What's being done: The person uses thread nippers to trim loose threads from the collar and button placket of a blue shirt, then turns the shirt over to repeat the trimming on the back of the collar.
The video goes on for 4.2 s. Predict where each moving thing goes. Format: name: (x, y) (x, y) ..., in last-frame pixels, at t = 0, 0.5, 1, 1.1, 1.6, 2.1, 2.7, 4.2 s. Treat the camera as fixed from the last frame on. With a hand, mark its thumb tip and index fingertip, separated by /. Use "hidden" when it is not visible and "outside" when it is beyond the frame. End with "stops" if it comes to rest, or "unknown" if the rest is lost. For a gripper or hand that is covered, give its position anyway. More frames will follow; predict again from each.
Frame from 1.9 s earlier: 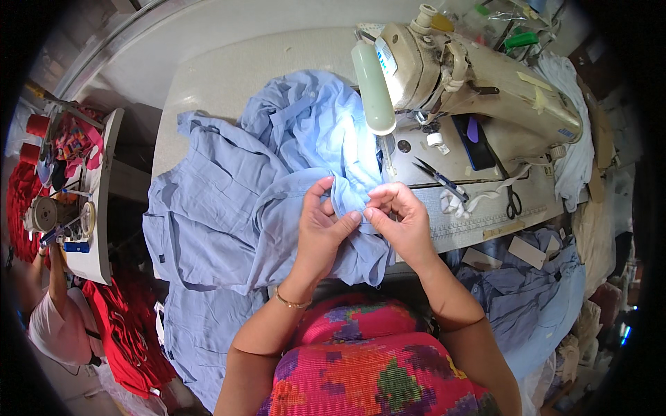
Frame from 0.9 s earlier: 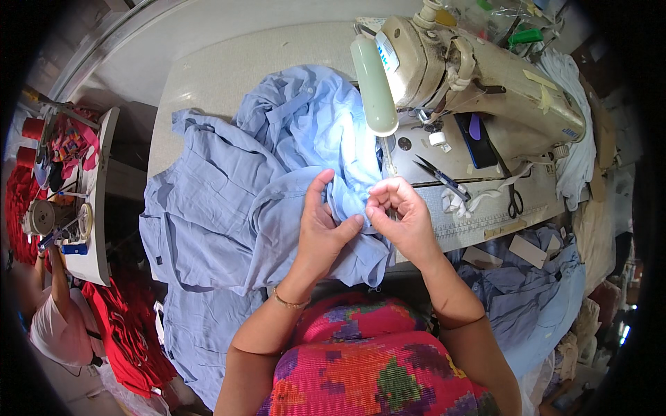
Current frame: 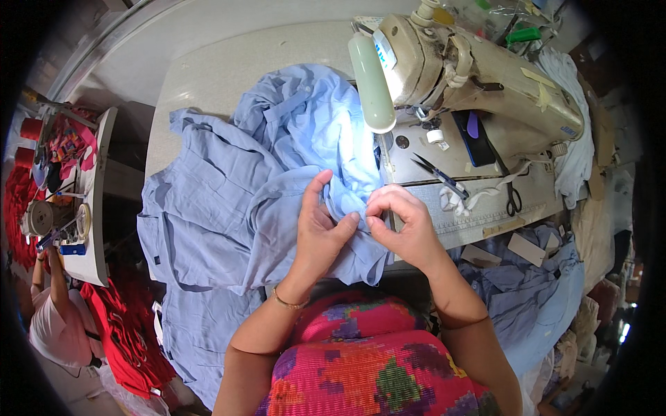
right hand: (373, 219)/(374, 213) (377, 219)/(379, 213) (376, 219)/(379, 215) (377, 217)/(380, 213) (374, 219)/(378, 212) (372, 219)/(376, 210) (376, 217)/(375, 208) (378, 209)/(379, 186)

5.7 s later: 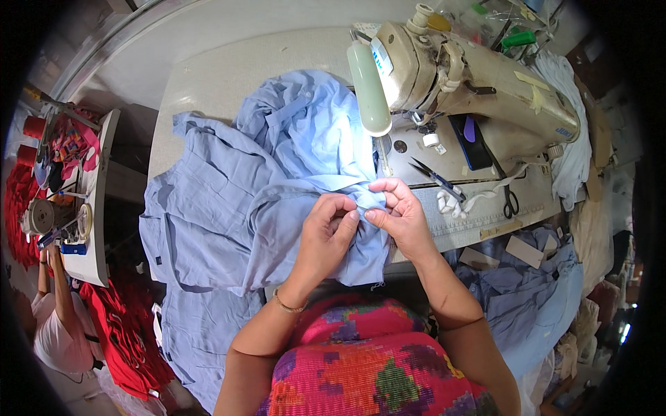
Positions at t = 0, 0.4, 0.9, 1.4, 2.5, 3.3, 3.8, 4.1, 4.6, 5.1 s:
left hand: (355, 217)/(354, 209) (355, 216)/(354, 210) (354, 217)/(356, 213) (353, 216)/(355, 213) (342, 218)/(342, 216) (341, 217)/(340, 213) (360, 226)/(363, 226) (359, 212)/(357, 217) (356, 214)/(355, 217) (356, 219)/(354, 219)
right hand: (369, 213)/(370, 188) (369, 213)/(370, 184) (367, 215)/(369, 187) (367, 214)/(370, 186) (366, 214)/(371, 188) (361, 218)/(364, 195) (372, 206)/(371, 182) (372, 206)/(369, 190) (358, 198)/(360, 190) (439, 184)/(434, 167)

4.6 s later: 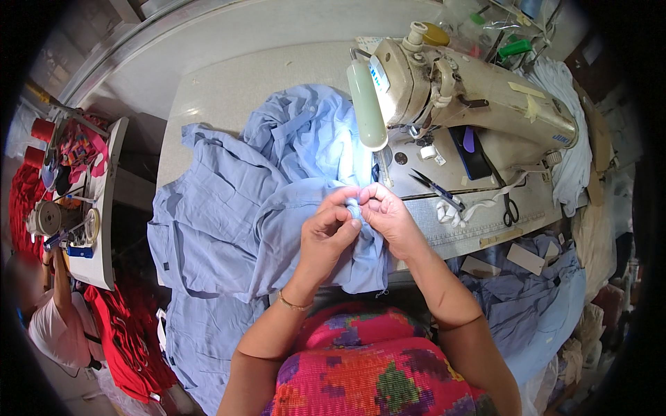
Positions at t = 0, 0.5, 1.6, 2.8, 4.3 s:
blue-handled thread nippers: (437, 189) (431, 184) (388, 220) (386, 230) (398, 223)
right hand: (359, 209)/(361, 201) (439, 194)/(433, 177) (375, 230)/(381, 205) (376, 237)/(386, 230) (377, 226)/(378, 223)

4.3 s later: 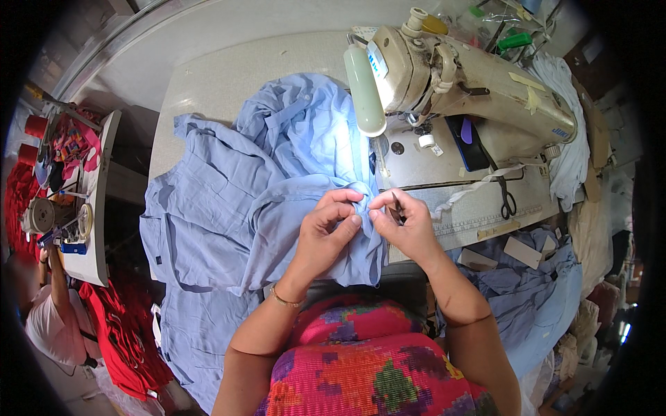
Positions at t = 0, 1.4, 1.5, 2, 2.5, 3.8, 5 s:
blue-handled thread nippers: (395, 213) (388, 217) (388, 217) (387, 217) (387, 217) (385, 231) (387, 232)
right hand: (373, 217)/(374, 214) (374, 224)/(387, 209) (375, 224)/(387, 210) (375, 223)/(387, 209) (373, 223)/(385, 208) (373, 228)/(376, 218) (374, 222)/(382, 214)

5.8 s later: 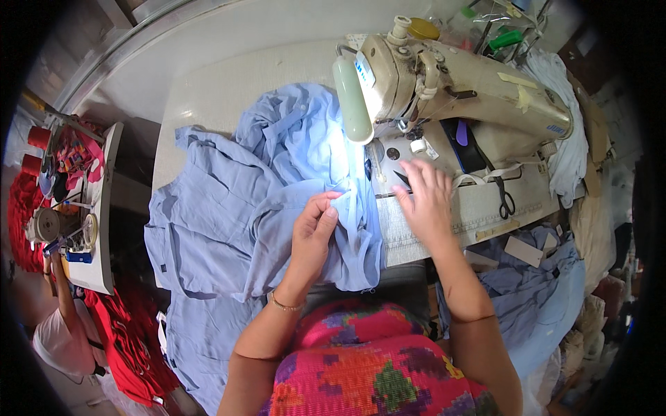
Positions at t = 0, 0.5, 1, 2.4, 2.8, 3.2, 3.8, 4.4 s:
light blue shirt: (279, 189) (279, 193) (277, 194) (231, 212) (248, 207) (222, 222) (246, 89) (239, 101)
blue-handled thread nippers: (408, 184) (425, 190) stops
left hand: (333, 212)/(339, 214) (339, 227)/(340, 226) (318, 216)/(314, 202) (318, 226)/(311, 210) (314, 279)/(307, 242) (162, 209)/(155, 184) (221, 84)/(215, 53) (205, 158)/(203, 136)
right hand: (395, 189)/(404, 165) (365, 224)/(364, 203) (368, 245)/(364, 223) (331, 197)/(322, 171) (346, 216)/(329, 190) (269, 216)/(226, 178) (324, 96)/(356, 70) (303, 126)/(323, 96)

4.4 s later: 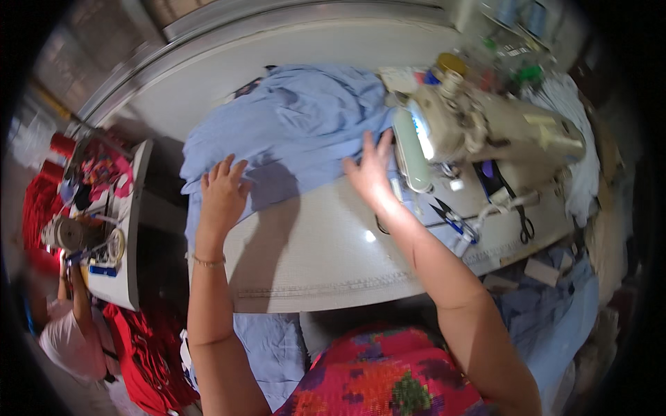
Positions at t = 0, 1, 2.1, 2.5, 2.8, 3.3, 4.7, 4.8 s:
light blue shirt with sticker: (541, 312) (541, 312) (456, 332) (350, 267) (336, 252) (327, 252) stops
left hand: (247, 187)/(245, 166) (469, 349)/(481, 328) (199, 327)/(181, 277) (210, 188)/(212, 179) (259, 207)/(253, 195) (354, 282)/(344, 257) (322, 251)/(317, 235) (324, 246)/(319, 231)
right hand: (344, 161)/(362, 132) (529, 336)/(531, 340) (534, 353)/(539, 335) (482, 255)/(476, 245) (409, 245)/(405, 228) (371, 237)/(372, 222) (345, 235)/(342, 227) (341, 234)/(337, 224)

